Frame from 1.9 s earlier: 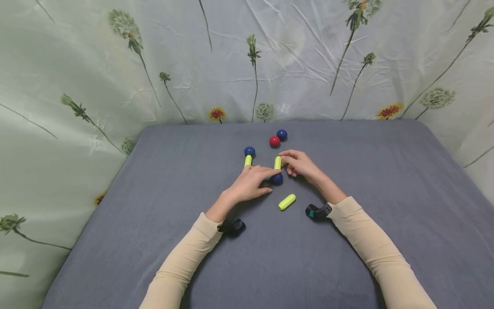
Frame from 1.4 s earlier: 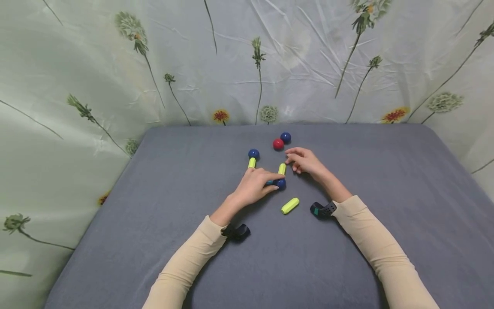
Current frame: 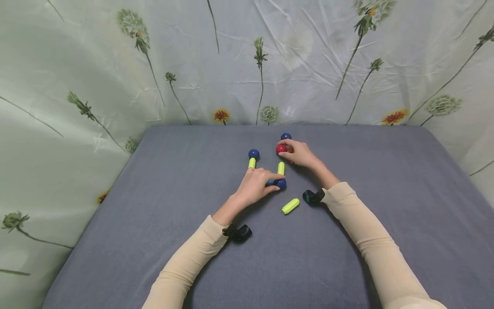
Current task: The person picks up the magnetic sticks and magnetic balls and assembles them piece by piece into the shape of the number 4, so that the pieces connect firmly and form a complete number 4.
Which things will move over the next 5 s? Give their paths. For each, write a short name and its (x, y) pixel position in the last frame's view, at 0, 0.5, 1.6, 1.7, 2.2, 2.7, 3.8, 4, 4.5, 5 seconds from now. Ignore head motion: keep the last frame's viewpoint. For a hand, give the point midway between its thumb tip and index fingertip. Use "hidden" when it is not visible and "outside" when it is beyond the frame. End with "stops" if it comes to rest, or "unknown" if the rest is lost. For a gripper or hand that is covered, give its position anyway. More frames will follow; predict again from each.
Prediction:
right hand: (277, 149) (280, 153) (281, 152) (282, 151) (286, 152) (292, 159) (304, 207) (299, 210) (290, 205) (284, 201)

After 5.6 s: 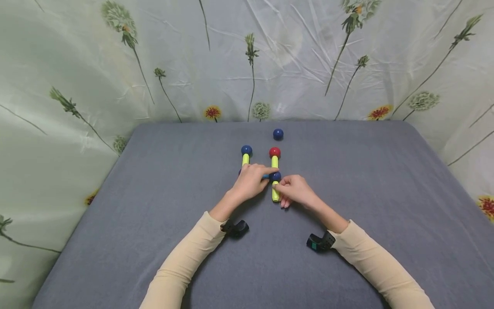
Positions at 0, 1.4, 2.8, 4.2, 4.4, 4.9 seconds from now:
right hand: (274, 192) (283, 187) (292, 145) (279, 129) (277, 130) (278, 134)

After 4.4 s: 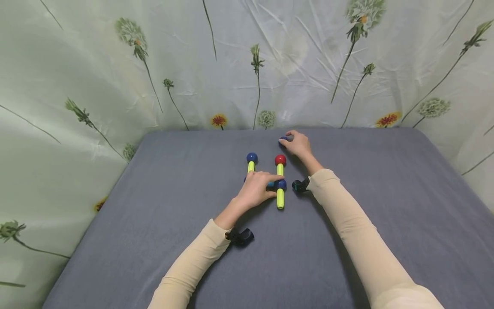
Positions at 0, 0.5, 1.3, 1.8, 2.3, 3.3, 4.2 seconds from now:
yellow magnetic stick: (280, 198) (280, 198) (280, 198) (284, 189) stops
blue magnetic ball: (283, 141) (286, 143) (295, 151) (299, 159) (301, 167) (295, 201) (285, 202)
magnetic stick and ball assembly: (275, 179) (275, 179) (275, 179) (277, 172) stops
left hand: (280, 187) (281, 185) (281, 182) (282, 178) stops
right hand: (283, 137) (283, 141) (293, 149) (297, 158) (298, 167) (293, 199) (285, 202)

